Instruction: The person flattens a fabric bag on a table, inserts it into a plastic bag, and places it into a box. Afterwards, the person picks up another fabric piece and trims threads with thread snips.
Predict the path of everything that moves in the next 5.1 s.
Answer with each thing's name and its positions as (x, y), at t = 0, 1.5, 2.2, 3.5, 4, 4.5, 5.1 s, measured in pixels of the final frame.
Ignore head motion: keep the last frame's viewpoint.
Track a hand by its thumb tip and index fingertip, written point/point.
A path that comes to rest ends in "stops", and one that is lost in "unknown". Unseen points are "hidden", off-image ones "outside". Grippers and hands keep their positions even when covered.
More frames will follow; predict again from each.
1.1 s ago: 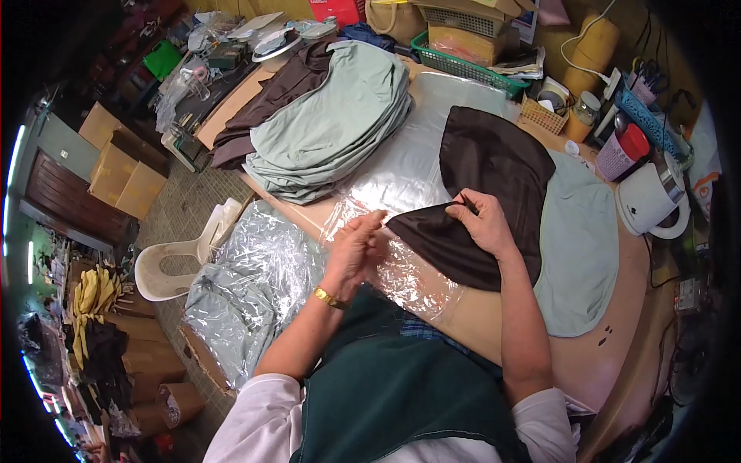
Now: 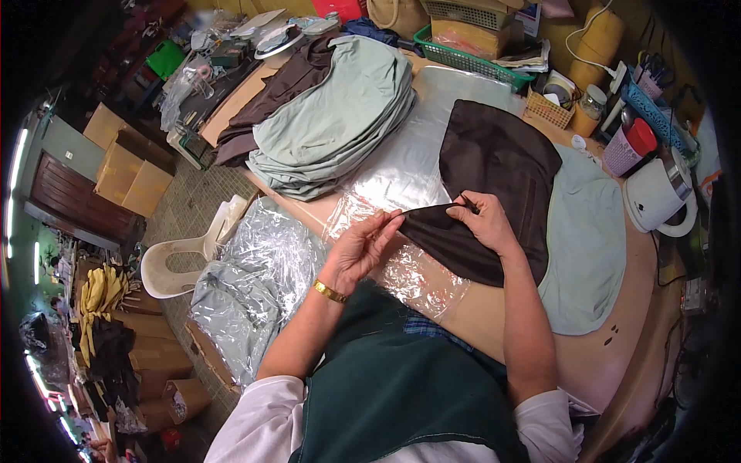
black thread snips: (468, 204) (455, 215) (471, 206) (415, 229) (439, 213) (411, 230) (452, 215)
left hand: (379, 214)/(388, 212) (417, 240)/(412, 219) (364, 225)/(371, 235) (385, 232)/(395, 243) (371, 228)/(389, 236) (375, 228)/(386, 241) (402, 243)/(397, 215)
right hand: (446, 211)/(459, 209) (427, 213)/(438, 215) (452, 201)/(461, 202) (416, 236)/(430, 234) (415, 223)/(425, 208) (415, 238)/(424, 230) (421, 213)/(442, 226)

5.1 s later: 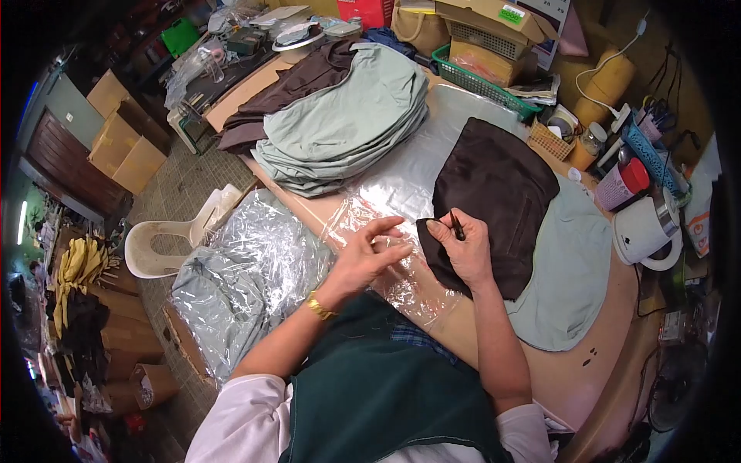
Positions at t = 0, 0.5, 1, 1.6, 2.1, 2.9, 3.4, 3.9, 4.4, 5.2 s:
brown and pale green fabric bag: (516, 220) (521, 219) (519, 221) (519, 223) (517, 224) (502, 218) (510, 277) (502, 283) (495, 290) (512, 306)
black thread snips: (456, 227) (475, 218) (462, 222) (469, 214) (441, 233) (474, 283) (488, 305) (502, 172) (554, 161) (580, 189)
left hand: (406, 249)/(402, 222) (384, 216)/(396, 216) (410, 224)/(406, 224) (409, 236)/(418, 234) (404, 230)/(414, 232) (290, 182)/(301, 178) (336, 262)/(318, 267) (482, 168)/(462, 149) (321, 297)/(314, 305) (359, 308)/(364, 309)
right hand: (428, 222)/(445, 236) (449, 211)/(448, 227) (431, 223)/(437, 220) (455, 210)/(451, 212) (426, 238)/(430, 228) (465, 221)/(490, 196) (479, 299)/(491, 274) (485, 173)/(491, 177) (544, 157)/(546, 165) (523, 194)/(526, 187)

